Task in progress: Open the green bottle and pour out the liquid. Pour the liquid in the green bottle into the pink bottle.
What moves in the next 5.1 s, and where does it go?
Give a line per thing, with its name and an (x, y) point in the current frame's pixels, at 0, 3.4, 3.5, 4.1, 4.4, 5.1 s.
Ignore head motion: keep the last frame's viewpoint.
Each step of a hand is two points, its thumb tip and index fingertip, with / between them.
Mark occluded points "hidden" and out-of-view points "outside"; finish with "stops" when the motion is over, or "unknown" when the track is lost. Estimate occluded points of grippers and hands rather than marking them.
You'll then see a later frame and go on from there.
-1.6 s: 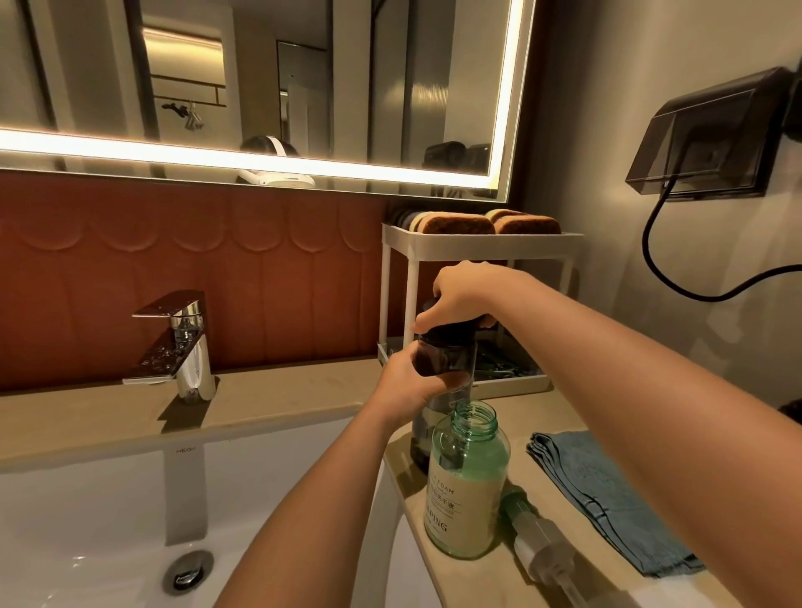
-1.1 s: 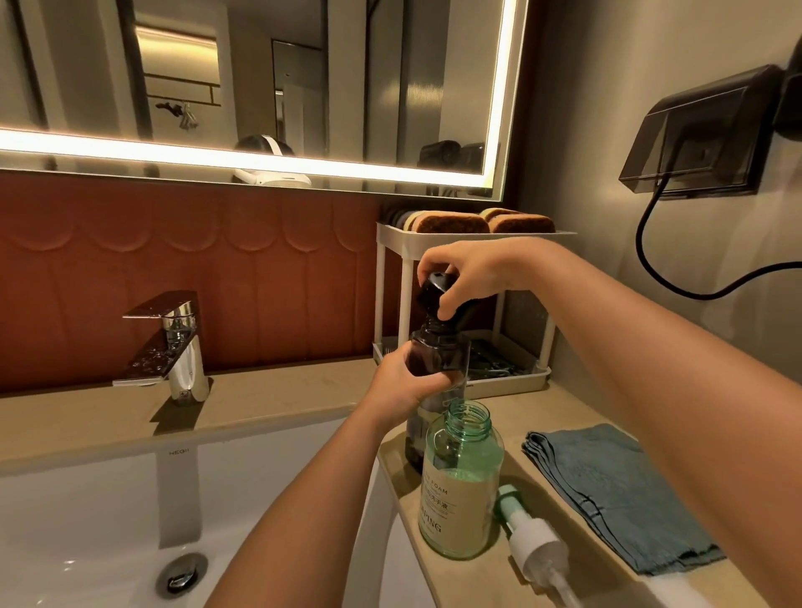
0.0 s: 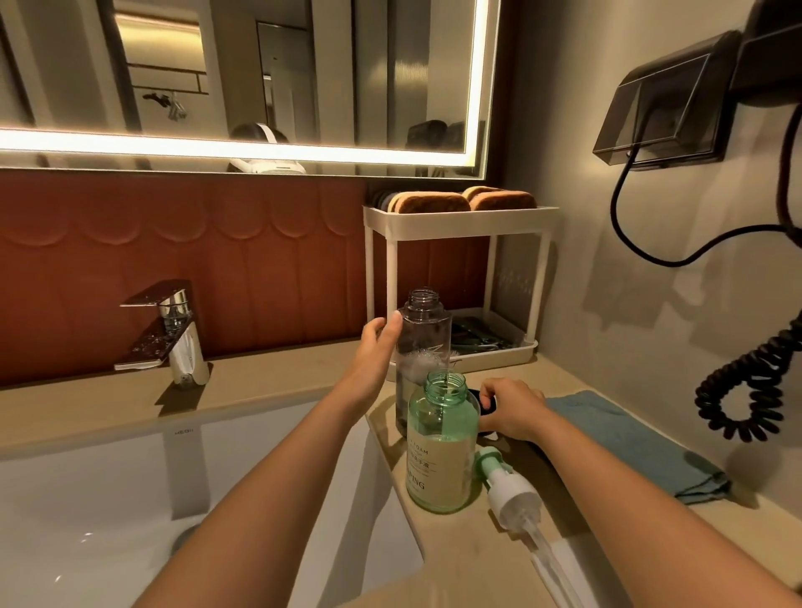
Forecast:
left hand: (401, 310)/(391, 313) outside outside outside outside outside
right hand: (465, 421)/(487, 408) outside outside outside outside outside

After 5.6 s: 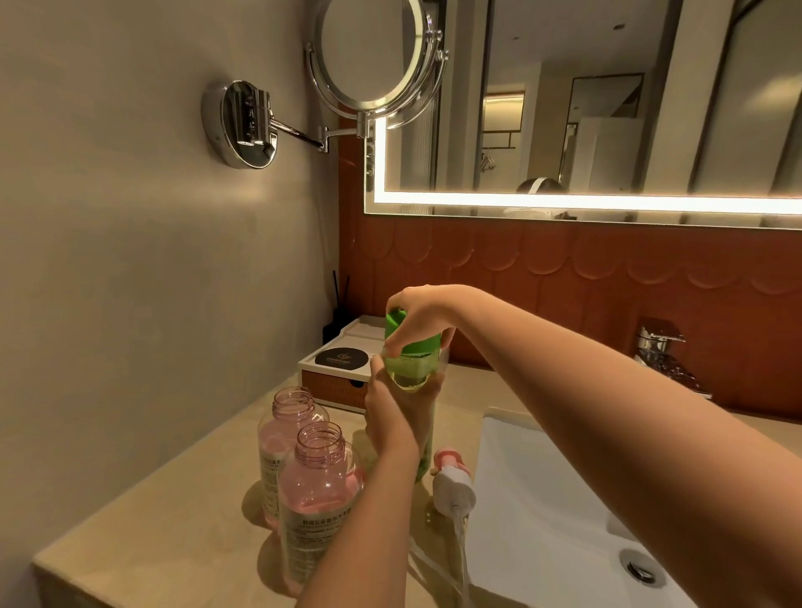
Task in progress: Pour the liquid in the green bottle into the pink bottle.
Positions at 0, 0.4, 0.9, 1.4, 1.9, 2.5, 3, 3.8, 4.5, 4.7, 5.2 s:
green bottle cap: (412, 335) (413, 336) (414, 338) (404, 321) (467, 321) (457, 423) (452, 427) (440, 438) stops
pink bottle with label: (318, 508) (318, 508) (318, 508) (318, 508) (318, 508) (318, 508) (318, 508) (318, 508) (324, 507) (326, 500) (331, 494)
left hand: (453, 366)/(398, 355) (448, 364)/(388, 353) (447, 366)/(393, 352) (460, 361)/(401, 359) (440, 374)/(392, 354) (441, 372)/(391, 352) (440, 375)/(386, 358) (442, 338)/(368, 305) (372, 508)/(296, 441) (373, 500)/(292, 445) (365, 493)/(301, 451)
right hand: (386, 349)/(389, 324) (366, 344)/(393, 310) (380, 333)/(389, 317) (375, 340)/(392, 312) (434, 310)/(468, 304) (438, 422)/(465, 403) (453, 417)/(464, 401) (470, 443)/(465, 424) (415, 445)/(447, 392) (399, 425)/(440, 373) (384, 410)/(409, 360)

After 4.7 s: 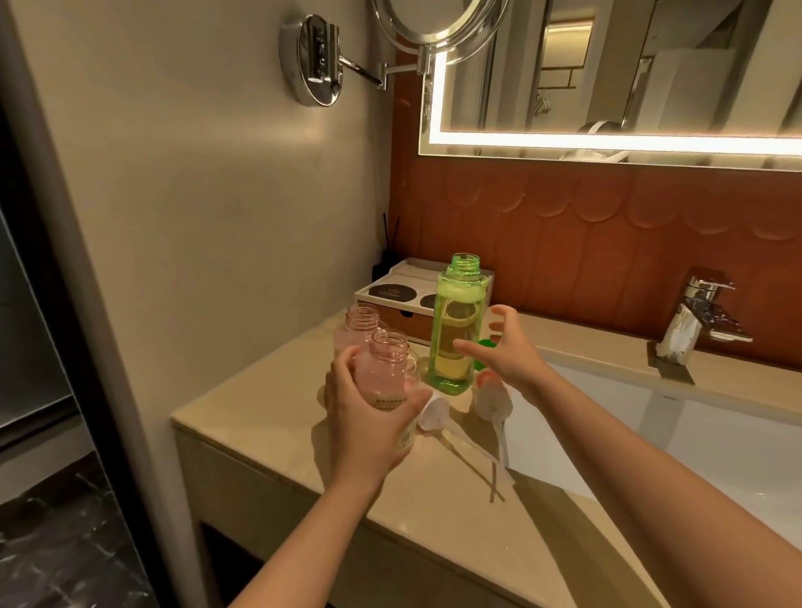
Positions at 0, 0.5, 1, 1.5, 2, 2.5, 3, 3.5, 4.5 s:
tall lime-green bottle: (456, 327) (458, 328) (454, 326) (441, 323) (444, 292) (490, 293) (527, 365) (514, 365) (514, 354)
pink bottle with label: (386, 397) (389, 395) (388, 396) (388, 395) (388, 395) (394, 400) (406, 405) stops
left hand: (432, 390)/(366, 344) (424, 387)/(371, 352) (422, 386)/(369, 351) (427, 387)/(368, 350) (429, 390)/(366, 351) (438, 394)/(375, 353) (445, 404)/(397, 357) stops
right hand: (450, 342)/(487, 303) (436, 330)/(459, 291) (428, 321)/(449, 294) (416, 319)/(432, 290) (419, 286)/(437, 257) (461, 299)/(476, 254) (487, 378)/(496, 321) (478, 386)/(479, 315) (482, 386)/(470, 305)

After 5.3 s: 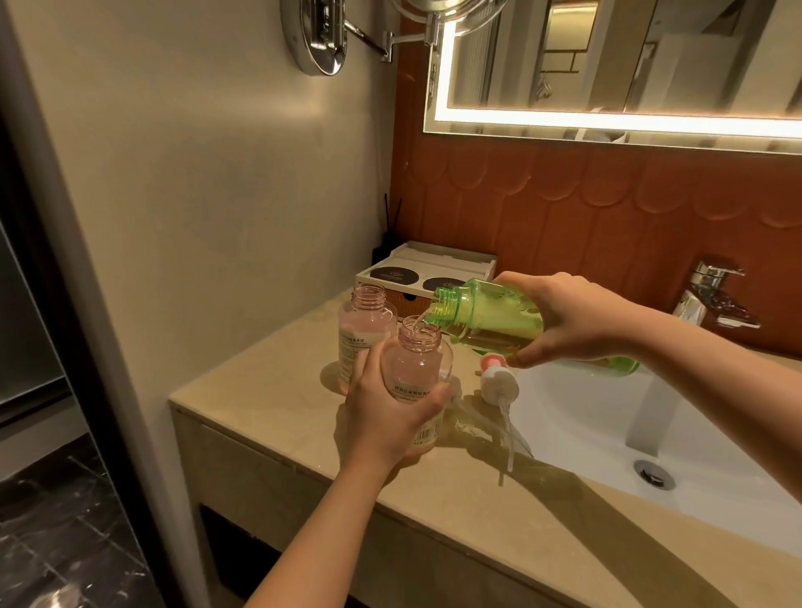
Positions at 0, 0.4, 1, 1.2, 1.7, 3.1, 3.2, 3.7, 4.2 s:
tall lime-green bottle: (529, 327) (529, 323) (532, 321) (534, 318) (533, 314) stops
right hand: (498, 363)/(481, 274) (501, 359)/(482, 269) (503, 358)/(482, 270) (505, 357)/(483, 269) (505, 354)/(481, 264) stops

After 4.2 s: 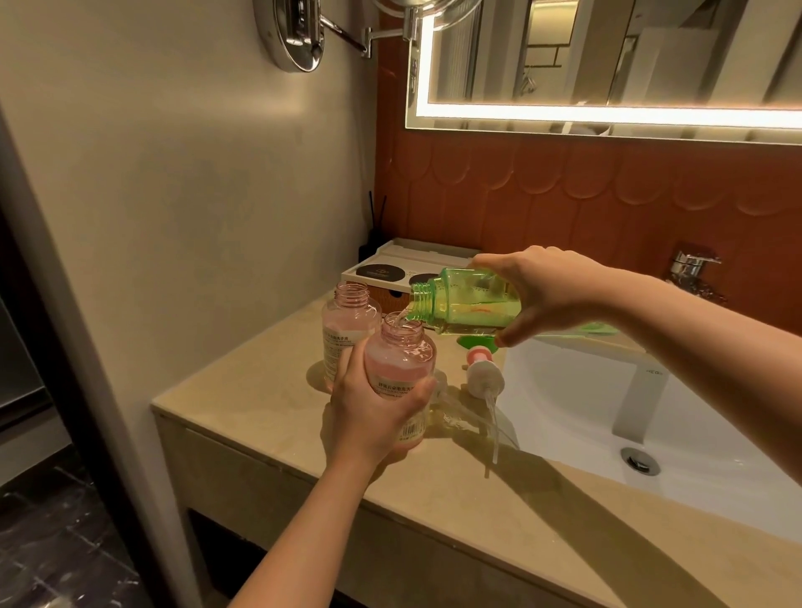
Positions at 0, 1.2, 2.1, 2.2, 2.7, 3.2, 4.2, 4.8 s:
tall lime-green bottle: (514, 303) (495, 341) (483, 342) (484, 341) (491, 339) (503, 337) (510, 325) (528, 362)
pink bottle with label: (400, 382) (402, 382) (284, 361) (283, 356) (282, 339) (273, 345) stops
pink bottle with label: (350, 335) (350, 335) (350, 335) (350, 335) (350, 335) (351, 344) (366, 286) (379, 402)
left hand: (436, 378)/(377, 330) (429, 384)/(388, 337) (327, 356)/(288, 330) (326, 352)/(286, 326) (329, 333)/(239, 294) (374, 295)/(327, 274) (389, 234)/(353, 229) (407, 345)/(371, 330)
right hand: (486, 342)/(459, 257) (459, 367)/(464, 291) (437, 356)/(452, 296) (438, 354)/(456, 292) (447, 355)/(465, 291) (460, 351)/(476, 290) (467, 341)/(482, 275) (486, 387)/(496, 300)

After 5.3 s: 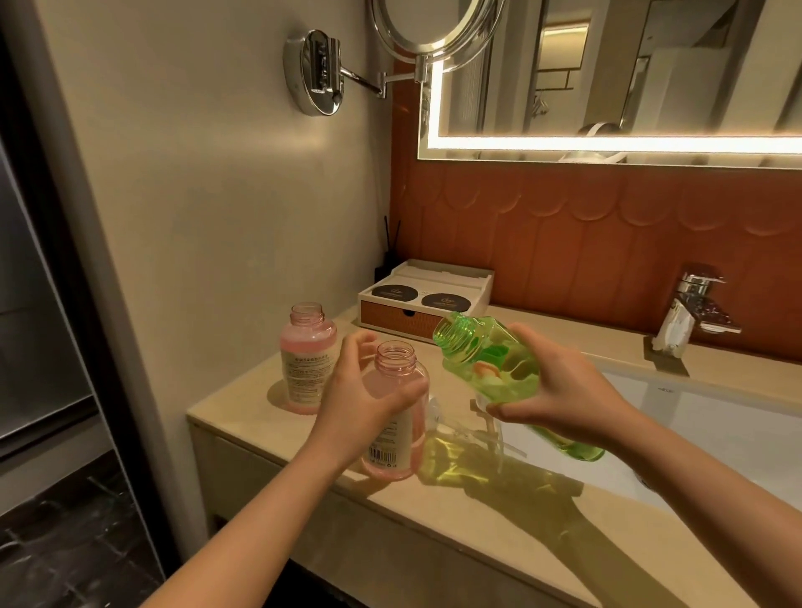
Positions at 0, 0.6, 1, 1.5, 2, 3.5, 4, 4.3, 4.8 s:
tall lime-green bottle: (518, 386) (494, 366) (498, 350) (500, 343) (503, 331) (504, 323) (504, 320) (503, 317) (503, 312)
left hand: (441, 382)/(390, 333) (427, 388)/(396, 351) stops
right hand: (480, 412)/(486, 322) (464, 400)/(459, 310) (466, 385)/(455, 303) (471, 379)/(453, 299) (477, 372)/(452, 291) (480, 366)/(449, 284) (477, 360)/(447, 280) stops

